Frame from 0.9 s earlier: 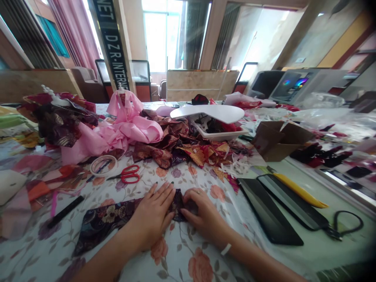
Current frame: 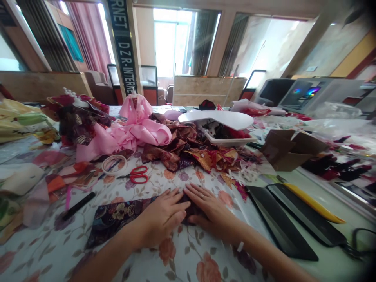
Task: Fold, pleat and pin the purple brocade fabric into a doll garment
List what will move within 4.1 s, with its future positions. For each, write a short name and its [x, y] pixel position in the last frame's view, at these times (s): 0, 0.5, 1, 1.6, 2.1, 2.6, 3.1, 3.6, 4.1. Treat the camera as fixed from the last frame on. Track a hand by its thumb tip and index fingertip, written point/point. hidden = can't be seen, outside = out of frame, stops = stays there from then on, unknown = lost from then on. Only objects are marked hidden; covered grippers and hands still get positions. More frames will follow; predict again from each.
purple brocade fabric: [144, 209] [139, 211] [147, 218] stops
white tape roll: [115, 164] [115, 164] [115, 164] [124, 149] [172, 174] [168, 179] [165, 190] [166, 187] [174, 186]
left hand: [183, 215]/[191, 203] [176, 214]/[179, 194] [100, 182]/[103, 175] [123, 163]/[126, 159] [147, 177]/[148, 164] [158, 188]/[156, 190] [160, 192]/[158, 173] [149, 179]/[161, 176] [160, 199]/[160, 193]
right hand: [189, 219]/[183, 190] [185, 222]/[177, 196] [182, 219]/[175, 193] [190, 204]/[186, 182] [171, 186]/[169, 184] [168, 198]/[164, 195] [169, 203]/[166, 203] [171, 202]/[164, 193] [165, 204]/[170, 210]

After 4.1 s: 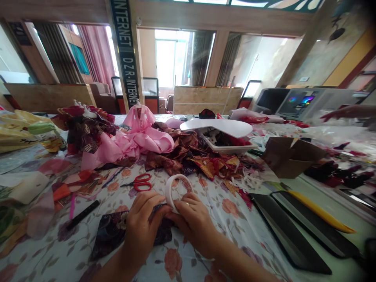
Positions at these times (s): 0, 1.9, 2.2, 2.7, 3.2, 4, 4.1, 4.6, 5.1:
white tape roll: [179, 193] [123, 163] [132, 165] [135, 165] [154, 174] [163, 175] [162, 176] [162, 176] [141, 170]
red-handled scissors: [139, 183] [138, 184] [140, 185] [172, 192] [169, 207] [170, 205] [169, 206] [168, 206] [177, 199]
left hand: [165, 206]/[166, 200] [115, 170]/[113, 170] [123, 171]/[121, 171] [127, 173]/[125, 172] [145, 182]/[141, 182] [152, 187]/[149, 189] [152, 187]/[149, 190] [153, 187]/[149, 190] [146, 184]/[145, 188]
right hand: [170, 212]/[175, 218] [143, 185]/[141, 179] [144, 182]/[144, 181] [171, 189]/[170, 195] [168, 199]/[169, 218] [167, 197]/[167, 217] [167, 197]/[166, 218] [165, 199]/[170, 214] [177, 189]/[174, 205]

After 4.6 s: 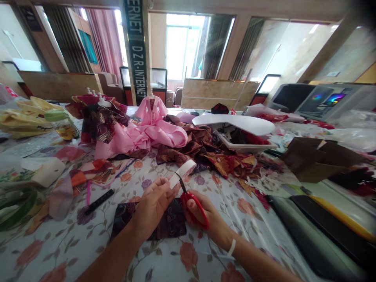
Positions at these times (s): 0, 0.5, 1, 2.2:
white tape roll: [184, 172] [159, 164] [133, 168] [140, 173]
red-handled scissors: [189, 202] [199, 196] [221, 201] [230, 202]
short white tape piece: hidden [168, 176] [145, 172] [208, 200]
left hand: [172, 182]/[168, 185] [162, 178]/[161, 182] [144, 173]/[142, 176] [197, 210]/[197, 202]
right hand: [187, 195]/[189, 210] [199, 186]/[193, 202] [218, 189]/[213, 207] [211, 205]/[217, 202]

